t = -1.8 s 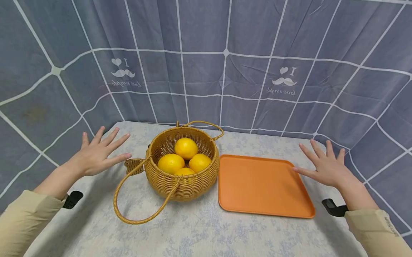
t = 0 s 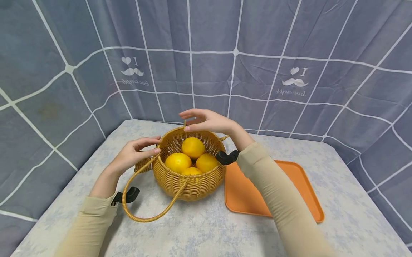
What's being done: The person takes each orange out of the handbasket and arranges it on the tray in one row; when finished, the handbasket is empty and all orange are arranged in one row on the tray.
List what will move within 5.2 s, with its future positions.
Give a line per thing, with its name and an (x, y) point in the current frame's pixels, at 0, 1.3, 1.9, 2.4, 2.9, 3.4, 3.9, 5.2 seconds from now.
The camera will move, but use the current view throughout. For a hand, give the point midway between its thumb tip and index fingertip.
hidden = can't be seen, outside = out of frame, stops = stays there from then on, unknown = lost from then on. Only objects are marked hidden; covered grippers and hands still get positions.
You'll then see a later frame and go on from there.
right hand: (180, 123) (178, 143) (180, 150) (182, 153) (184, 153) (184, 154) (183, 152) (182, 144)

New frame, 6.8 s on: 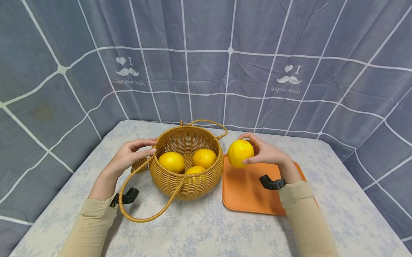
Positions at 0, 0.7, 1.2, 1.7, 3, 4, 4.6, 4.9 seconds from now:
orange: (241, 153) (239, 171) (236, 173) (234, 170) (231, 175) stops
right hand: (239, 151) (236, 167) (233, 167) (233, 169) (237, 163) (201, 130) (178, 141) (174, 148)

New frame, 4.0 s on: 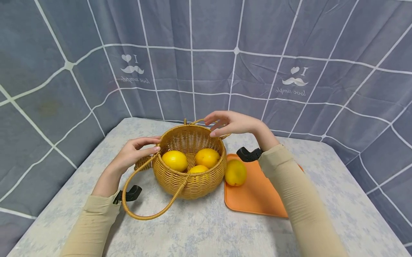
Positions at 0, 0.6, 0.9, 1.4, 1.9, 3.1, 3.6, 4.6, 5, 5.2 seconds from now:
orange: (174, 161) (174, 161) (174, 161) (174, 161) (175, 161) (178, 161) (180, 162) (183, 155) stops
right hand: (205, 129) (182, 140) (177, 147) (172, 152) (168, 155) (174, 158) (173, 162) (177, 157) stops

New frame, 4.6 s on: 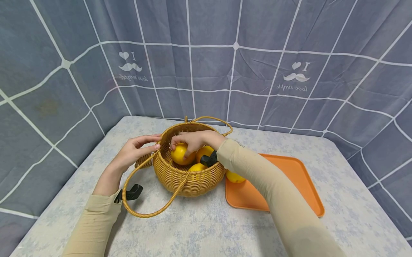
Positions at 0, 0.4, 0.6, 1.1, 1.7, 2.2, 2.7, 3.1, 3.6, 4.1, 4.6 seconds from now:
orange: (183, 154) (184, 154) (185, 154) (184, 152) (189, 137) (217, 130) (251, 141) (264, 156) (266, 169) (263, 172) (262, 174)
right hand: (177, 155) (178, 156) (179, 156) (178, 153) (185, 135) (217, 127) (252, 139) (264, 153) (265, 164) (262, 166) (261, 167)

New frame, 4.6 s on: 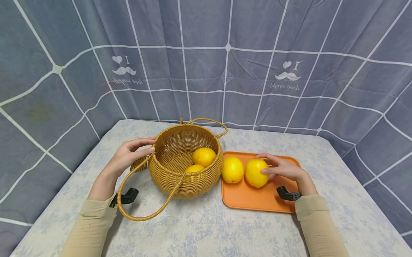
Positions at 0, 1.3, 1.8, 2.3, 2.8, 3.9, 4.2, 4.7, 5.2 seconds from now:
orange: (257, 173) (255, 172) (255, 171) (255, 171) (260, 162) stops
right hand: (257, 166) (253, 167) (253, 167) (254, 166) (257, 160) (209, 127) (184, 135) (172, 141) (175, 152)

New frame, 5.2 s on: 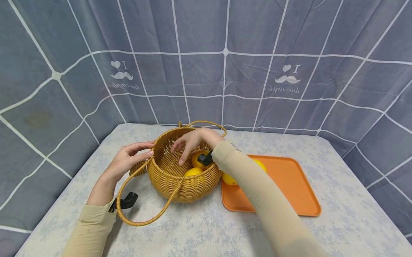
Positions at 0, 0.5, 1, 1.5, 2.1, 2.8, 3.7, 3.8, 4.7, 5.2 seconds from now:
orange: (202, 160) (202, 160) (202, 160) (202, 160) (202, 162) (186, 163) (181, 163) (180, 163) (185, 136) (220, 130)
right hand: (173, 158) (178, 161) (182, 165) (181, 165) (185, 166) (179, 166) (175, 166) (175, 165) (181, 135) (215, 131)

